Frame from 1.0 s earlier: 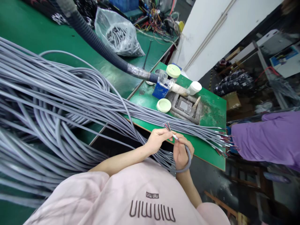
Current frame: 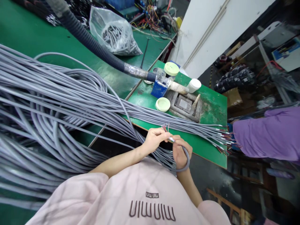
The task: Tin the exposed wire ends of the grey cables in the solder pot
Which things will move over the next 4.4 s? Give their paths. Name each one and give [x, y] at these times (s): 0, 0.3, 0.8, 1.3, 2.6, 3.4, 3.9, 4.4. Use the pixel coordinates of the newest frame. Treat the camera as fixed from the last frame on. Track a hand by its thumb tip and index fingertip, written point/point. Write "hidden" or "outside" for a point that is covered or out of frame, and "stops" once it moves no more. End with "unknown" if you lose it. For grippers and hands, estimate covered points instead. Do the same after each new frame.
grey cable: [188, 162] [188, 161] [187, 161] [199, 171] hidden hidden hidden hidden
grey cable: hidden hidden hidden hidden [189, 153] [175, 163] [177, 165] [178, 164]
left hand: [170, 133]/[167, 141] [172, 134]/[169, 142] [172, 134]/[168, 141] [171, 130]/[172, 128] [176, 143]/[175, 140] [182, 138]/[177, 142] [176, 128]/[173, 128] [175, 136]/[174, 135]
right hand: [177, 146]/[175, 143] [178, 145]/[175, 143] [178, 144]/[175, 142] [214, 172]/[213, 166] [210, 138]/[199, 138] [176, 146]/[169, 149] [178, 143]/[171, 148] [179, 144]/[172, 146]

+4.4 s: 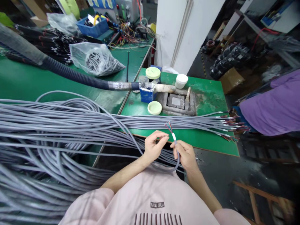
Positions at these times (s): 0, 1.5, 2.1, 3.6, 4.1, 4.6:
grey cable: [178, 164] [175, 162] [170, 156] [178, 143] [179, 136] [180, 135]
left hand: [168, 136]/[167, 135] [176, 143]/[175, 145] [169, 134]/[167, 136] [146, 143]/[145, 140] unknown
right hand: [175, 143]/[170, 147] [179, 140]/[174, 141] [172, 137]/[170, 137] [167, 112]/[168, 118] [157, 104]/[159, 106] [157, 105]/[159, 106]

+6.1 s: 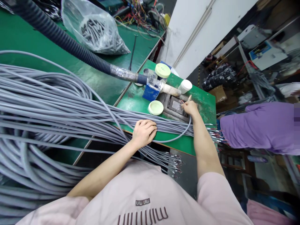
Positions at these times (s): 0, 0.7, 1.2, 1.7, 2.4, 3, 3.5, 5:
grey cable: [183, 133] [190, 143] [172, 160] [170, 163] [169, 168] [165, 169] [165, 168] [166, 160]
left hand: [156, 130]/[157, 129] [156, 131]/[158, 129] [169, 136]/[168, 133] [172, 142]/[172, 140] [177, 154]/[175, 155] [172, 151]/[173, 152] [174, 155]/[170, 153] [167, 145]/[165, 143]
right hand: [182, 105]/[182, 107] [186, 110]/[187, 116] [168, 132]/[168, 140] [172, 141]/[172, 132] [174, 142]/[171, 142] [185, 134]/[180, 135] [174, 137]/[175, 141] [170, 138]/[168, 139]

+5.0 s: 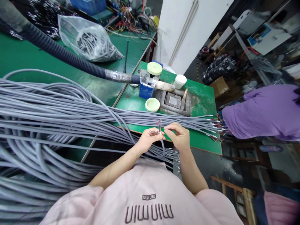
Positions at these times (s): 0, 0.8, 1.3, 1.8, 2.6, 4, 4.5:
grey cable: [164, 150] [164, 150] [163, 153] [170, 140] [179, 123] [189, 113] [188, 113]
left hand: [164, 136]/[162, 135] [163, 135]/[162, 134] [160, 130]/[162, 130] [169, 153]/[175, 147] [160, 131]/[163, 127] stops
right hand: [165, 130]/[164, 131] [165, 127]/[165, 131] [164, 139]/[156, 138] unknown

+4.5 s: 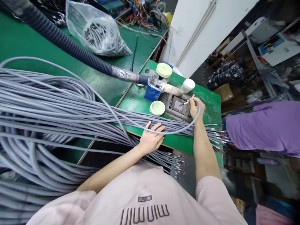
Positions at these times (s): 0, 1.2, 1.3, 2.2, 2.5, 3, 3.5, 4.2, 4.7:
grey cable: [194, 121] [177, 182] [177, 183] [172, 186] [172, 183] [171, 179] [183, 176] [164, 157] hidden
left hand: [163, 138]/[166, 134] [172, 158]/[174, 155] [171, 158]/[174, 155] [166, 158]/[171, 156] [166, 153]/[170, 154] [166, 148]/[168, 153] [174, 140]/[174, 145] [170, 122]/[168, 122] [176, 133]/[174, 131]
right hand: [191, 99]/[189, 100] [176, 173]/[168, 173] [176, 173]/[167, 174] [171, 174]/[163, 173] [171, 170]/[163, 169] [168, 166]/[161, 167] [188, 165]/[183, 162] [172, 161]/[167, 157] [186, 147]/[180, 141]

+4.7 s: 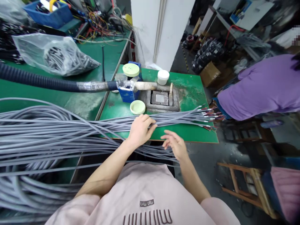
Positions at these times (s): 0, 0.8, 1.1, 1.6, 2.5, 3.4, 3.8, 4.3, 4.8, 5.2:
grey cable: [152, 124] [163, 154] [162, 155] [161, 152] [159, 150] [161, 161] [160, 159] [156, 161] [158, 153] [165, 135]
left hand: [156, 125]/[155, 125] [159, 140]/[160, 141] [158, 145]/[160, 144] [150, 133]/[148, 136] [151, 132]/[150, 129] [158, 140]/[159, 140] [154, 136]/[154, 136] [146, 133]/[148, 137] [139, 128]/[141, 128] [141, 130]/[139, 122]
right hand: [170, 136]/[166, 132] [159, 151]/[154, 151] [159, 148]/[155, 154] [158, 147]/[156, 153] [155, 147]/[156, 152] [161, 137]/[159, 139] [157, 135]/[156, 135] [151, 133]/[152, 135] [145, 126]/[149, 129] [141, 106]/[144, 110]

